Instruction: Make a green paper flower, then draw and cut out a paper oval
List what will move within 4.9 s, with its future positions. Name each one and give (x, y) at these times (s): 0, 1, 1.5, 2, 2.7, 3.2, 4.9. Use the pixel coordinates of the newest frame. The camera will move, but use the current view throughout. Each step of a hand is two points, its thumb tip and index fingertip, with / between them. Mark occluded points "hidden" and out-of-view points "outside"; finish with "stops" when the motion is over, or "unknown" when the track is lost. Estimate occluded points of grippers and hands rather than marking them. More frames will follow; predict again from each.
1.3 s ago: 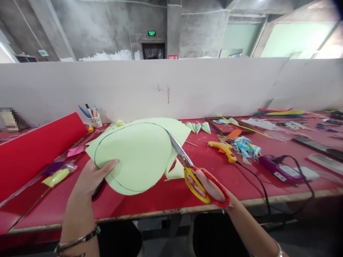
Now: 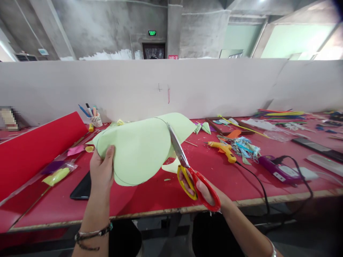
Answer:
light green paper oval: (137, 150) (141, 148) (137, 151) (132, 154) (133, 154) (135, 154) (135, 164)
light green paper offcut: (181, 128) (184, 128) (180, 133) (176, 136) (179, 135) (181, 137) (176, 138)
right hand: (196, 183)/(183, 182) (193, 168)/(187, 181) (197, 179)/(187, 183) (196, 174)/(191, 185) (195, 176)/(189, 184) (196, 173)/(189, 184) (197, 175)/(193, 186)

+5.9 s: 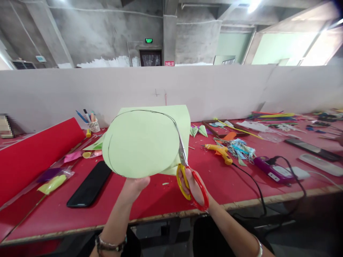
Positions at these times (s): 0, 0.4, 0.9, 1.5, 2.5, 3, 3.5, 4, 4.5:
light green paper oval: (141, 143) (144, 142) (140, 138) (138, 138) (131, 136) (132, 136) (131, 136) (128, 139) (127, 138)
light green paper offcut: (183, 123) (184, 118) (187, 122) (183, 124) (179, 130) (182, 133) (180, 135) (179, 137) (179, 141)
left hand: (150, 173)/(149, 155) (148, 157)/(147, 153) (143, 159)/(137, 177) (142, 159)/(135, 176) (130, 157)/(125, 173) (128, 156)/(125, 171) (128, 157)/(125, 172) (124, 160)/(116, 177) (122, 155)/(121, 158)
right hand: (186, 168)/(181, 179) (186, 171)/(181, 180) (190, 176)/(178, 180) (189, 169)/(182, 180) (187, 168)/(181, 181) (190, 172)/(181, 180) (187, 168)/(183, 181) (189, 172)/(183, 181) (186, 169)/(184, 182)

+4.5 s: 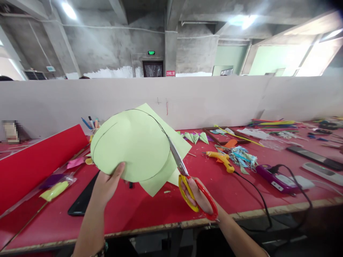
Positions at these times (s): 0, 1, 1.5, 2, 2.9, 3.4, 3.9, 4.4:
light green paper oval: (131, 145) (133, 147) (135, 151) (137, 151) (140, 151) (138, 153) (142, 156) (138, 158)
light green paper offcut: (180, 148) (173, 167) (172, 172) (170, 175) (167, 180) (163, 183) (163, 189) (159, 192)
left hand: (125, 162)/(124, 164) (125, 163)/(121, 176) (124, 165)/(118, 175) unknown

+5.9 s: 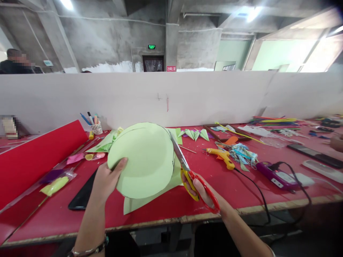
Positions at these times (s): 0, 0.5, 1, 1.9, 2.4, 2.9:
light green paper offcut: (161, 193) (160, 193) (160, 193) (160, 195) (159, 201) (157, 206)

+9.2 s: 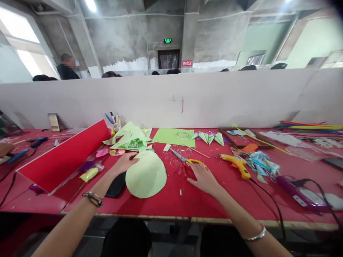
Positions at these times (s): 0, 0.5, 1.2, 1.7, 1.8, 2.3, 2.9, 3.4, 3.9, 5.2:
light green paper oval: (146, 174) (178, 182) (183, 194) (183, 189) (184, 189) (184, 188) (187, 206) (185, 190) (184, 187) (183, 192)
left hand: (141, 158)/(142, 156) (162, 200)/(169, 201) (168, 200)/(171, 200) (172, 189)/(166, 176) (171, 189)/(168, 179) (169, 202)/(162, 175) (166, 216)/(178, 207) (168, 196)/(166, 203) (166, 186)/(164, 190) (165, 197)/(161, 205)
right hand: (190, 177)/(188, 163) (201, 174)/(196, 162) (197, 201)/(196, 206) (195, 184)/(199, 190) (195, 183)/(198, 188) (200, 182)/(198, 181) (209, 209)/(196, 210) (197, 188)/(203, 197) (194, 181)/(199, 181) (195, 184)/(201, 191)

